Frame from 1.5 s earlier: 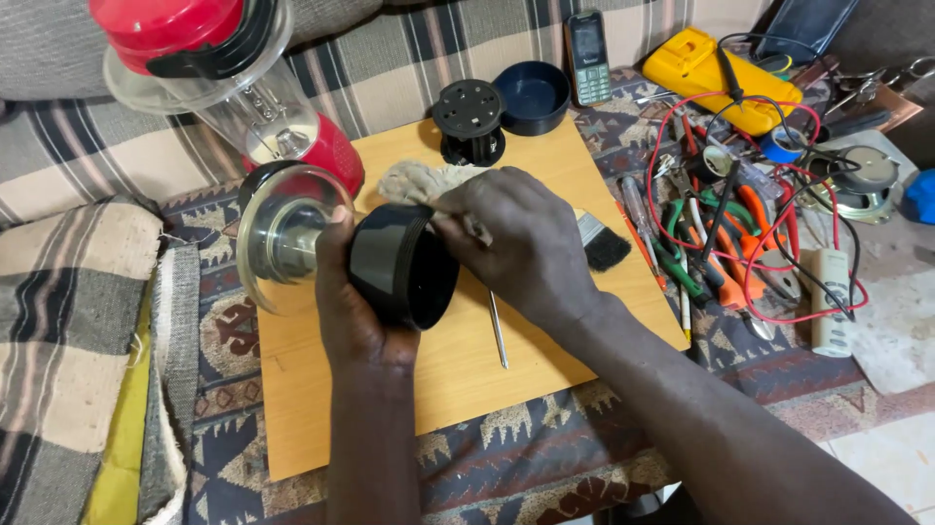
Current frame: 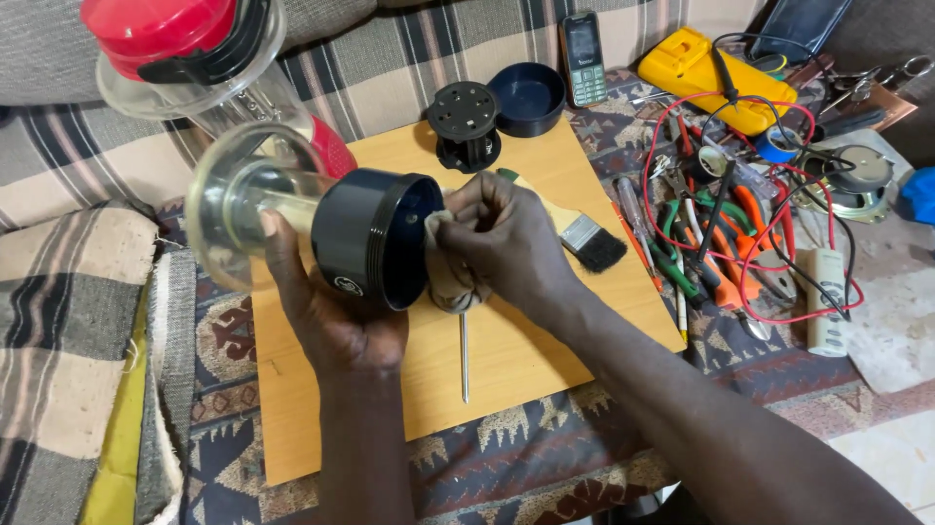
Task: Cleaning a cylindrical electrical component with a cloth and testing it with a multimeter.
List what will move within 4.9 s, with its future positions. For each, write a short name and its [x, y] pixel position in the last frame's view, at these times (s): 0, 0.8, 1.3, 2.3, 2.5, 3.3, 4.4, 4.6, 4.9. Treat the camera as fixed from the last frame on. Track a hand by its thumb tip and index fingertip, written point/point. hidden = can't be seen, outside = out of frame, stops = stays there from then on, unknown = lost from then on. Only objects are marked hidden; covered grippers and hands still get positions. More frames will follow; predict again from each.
dark blue lantern with clear globe: [314, 222] [326, 246] [309, 247] [322, 235] [305, 245] [332, 257] [315, 241] [316, 227] [320, 240]
dirty beige cloth: [453, 274] [449, 243] [437, 301] [459, 279] [444, 302] [419, 215] [447, 299] [460, 307] [464, 298]
left hand: [276, 205]/[329, 187] [316, 213]/[352, 205] [291, 208]/[332, 200] [299, 209]/[344, 186] [283, 212]/[321, 200] [339, 212]/[369, 224] [297, 218]/[314, 194] [283, 212]/[302, 180] [309, 205]/[342, 190]
right hand: [433, 230]/[442, 217] [443, 228]/[453, 207] [408, 277]/[425, 274] [439, 215]/[450, 193] [415, 267]/[423, 256] [424, 246]/[419, 242] [412, 259]/[423, 260] [415, 249]/[424, 252] [442, 224]/[452, 211]

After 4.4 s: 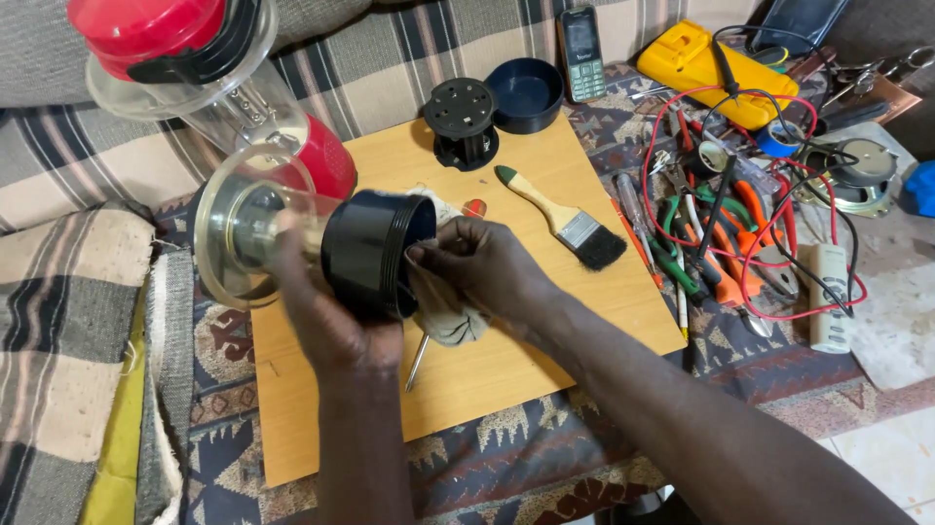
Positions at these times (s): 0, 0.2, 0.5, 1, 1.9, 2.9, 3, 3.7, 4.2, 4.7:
dark blue lantern with clear globe: [311, 242] [312, 228] [317, 241] [251, 258] [300, 256] [295, 228] [290, 229] [307, 219] [318, 211] [318, 204]
dirty beige cloth: [446, 299] [459, 307] [463, 297] [461, 301] [439, 283] [482, 248] [483, 245] [559, 230] [562, 231] [579, 227]
left hand: [293, 219]/[310, 194] [278, 213]/[298, 181] [305, 206]/[338, 190] [252, 214]/[222, 200] [329, 209]/[246, 215] [369, 209]/[267, 186] [359, 215]/[260, 196] [372, 220]/[267, 209] [382, 222]/[275, 216] [393, 220]/[275, 233]
right hand: [410, 259]/[421, 260] [413, 249]/[422, 251] [440, 223]/[450, 211] [442, 243]/[428, 239] [429, 223]/[437, 228] [524, 207]/[534, 182] [546, 208]/[547, 172] [479, 261]/[486, 235] [493, 256]/[483, 219] [472, 248]/[472, 233]

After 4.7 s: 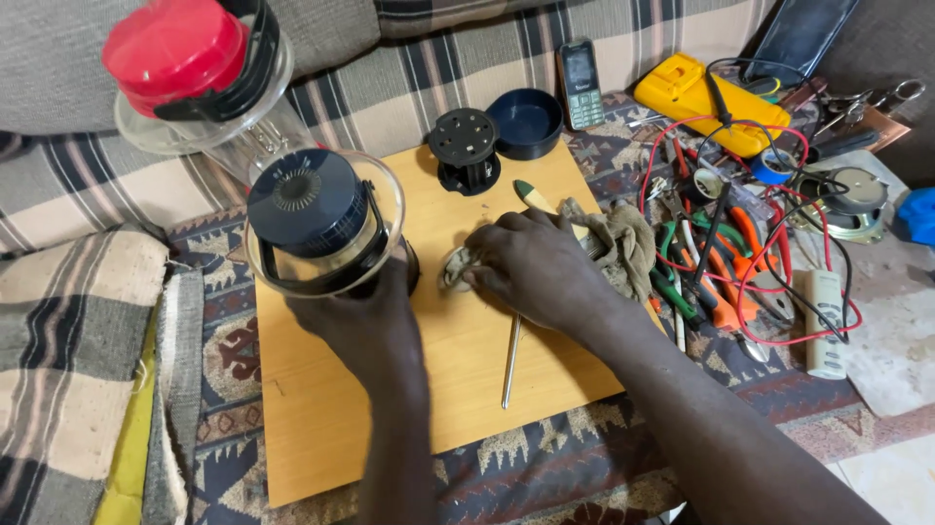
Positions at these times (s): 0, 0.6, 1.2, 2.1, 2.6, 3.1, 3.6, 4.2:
dirty beige cloth: [577, 251] [587, 241] [589, 240] [556, 261] [555, 261] [560, 264] [566, 285] [566, 285]
yellow multimeter: [710, 105] [710, 105] [710, 105] [710, 105] [694, 99] [752, 19] [635, 36] [445, 166]
red and black test leads: [751, 227] [751, 227] [751, 227] [751, 227] [751, 227] [755, 197] [707, 337] [584, 364]
left hand: [398, 245]/[285, 257] [495, 265]/[484, 266] [496, 269]/[490, 256] [523, 311]/[498, 265] [529, 313]/[500, 269] [526, 314]/[507, 281] [490, 218]/[491, 198] [458, 206]/[419, 169]
right hand: [474, 271]/[474, 256] [487, 270]/[476, 243] [489, 262]/[473, 243] [710, 152]/[719, 135] [698, 161]/[741, 83] [784, 45]/[759, 68] [716, 93]/[629, 97] [518, 230]/[508, 194]

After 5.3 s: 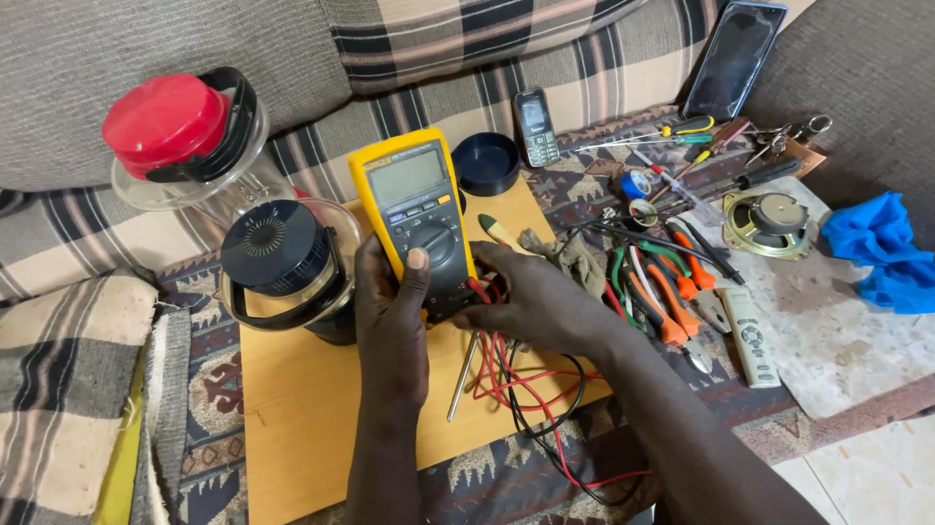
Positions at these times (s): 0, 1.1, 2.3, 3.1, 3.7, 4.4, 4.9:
dark blue lantern with clear globe: [295, 270] [282, 275] [265, 287] stops
yellow multimeter: [418, 222] [491, 178] [379, 213] [380, 220] [376, 214] [371, 196] [378, 172]
red and black test leads: [533, 391] [535, 380] [516, 386] [528, 385] [523, 392] [487, 372] [456, 364]
left hand: [413, 249]/[397, 224] [407, 262]/[341, 263] [381, 245]/[380, 229] [375, 243]/[377, 230] [379, 242]/[387, 228] [362, 245]/[379, 244] [365, 244]/[364, 252]
right hand: [449, 326]/[447, 257] [479, 237]/[491, 243] [461, 291]/[454, 294] [454, 294]/[445, 279] [421, 285]/[426, 254] [378, 263]/[389, 253] [397, 234]/[406, 225]

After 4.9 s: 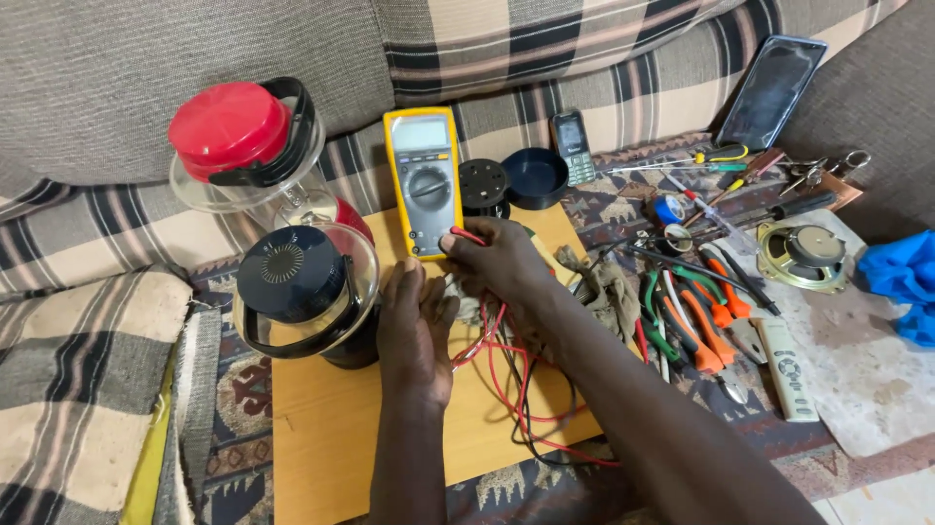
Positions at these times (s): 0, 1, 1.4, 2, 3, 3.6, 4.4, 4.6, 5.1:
dirty beige cloth: [592, 295] [592, 295] [592, 295] [592, 295] [592, 295] [592, 295] [592, 295] [592, 295] [515, 299]
yellow multimeter: [425, 184] [472, 183] [458, 131] [447, 149] stops
red and black test leads: [523, 382] [527, 359] [527, 359] [527, 359] [556, 333] [550, 294] [516, 290] [523, 288] [527, 294]
left hand: [411, 254]/[402, 261] [413, 273]/[426, 275] [416, 272]/[431, 274] [488, 280]/[470, 266] [497, 283]/[489, 297] [451, 262]/[472, 263] [379, 274]/[420, 266] [375, 272]/[418, 280] [372, 276]/[420, 295]
right hand: [438, 246]/[445, 236] [487, 233]/[500, 217] [475, 187]/[486, 170] [477, 194]/[483, 191] [517, 272]/[503, 270] [532, 252]/[532, 262] [547, 252]/[543, 299] [528, 253]/[521, 252] [582, 326]/[596, 315]

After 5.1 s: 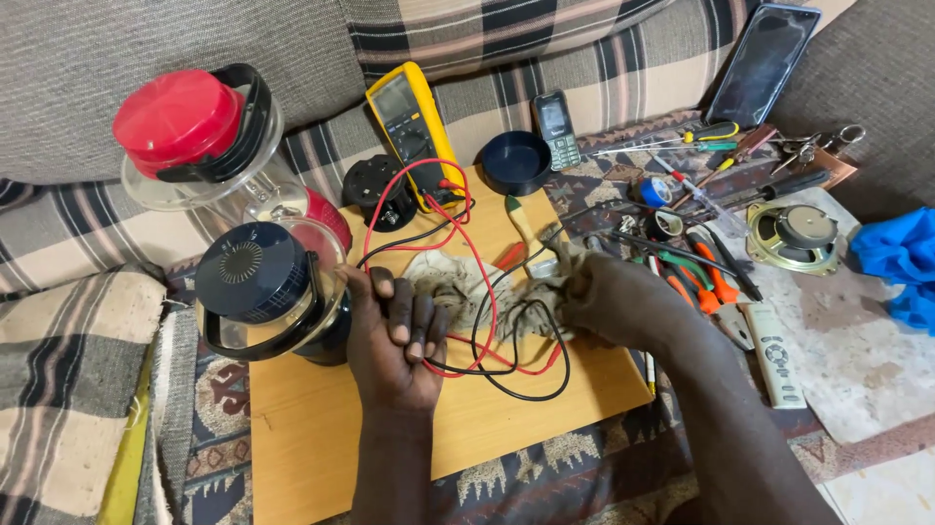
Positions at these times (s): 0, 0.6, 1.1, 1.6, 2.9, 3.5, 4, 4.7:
red and black test leads: [465, 295] [475, 271] [487, 288] [497, 302] [504, 333] [507, 320] [469, 325] [446, 345]
left hand: [336, 272]/[386, 291] [324, 280]/[381, 300] [327, 284]/[383, 307] [384, 267]/[438, 300] [440, 283]/[454, 252] [485, 318]/[481, 320] [482, 286]/[499, 284] [417, 264]/[433, 296]
right hand: [562, 317]/[577, 304] [621, 221]/[625, 218] [593, 242]/[583, 243] [606, 205]/[587, 208] [508, 249]/[482, 268] [558, 210]/[530, 217] [466, 237]/[444, 290] [432, 182]/[443, 167]

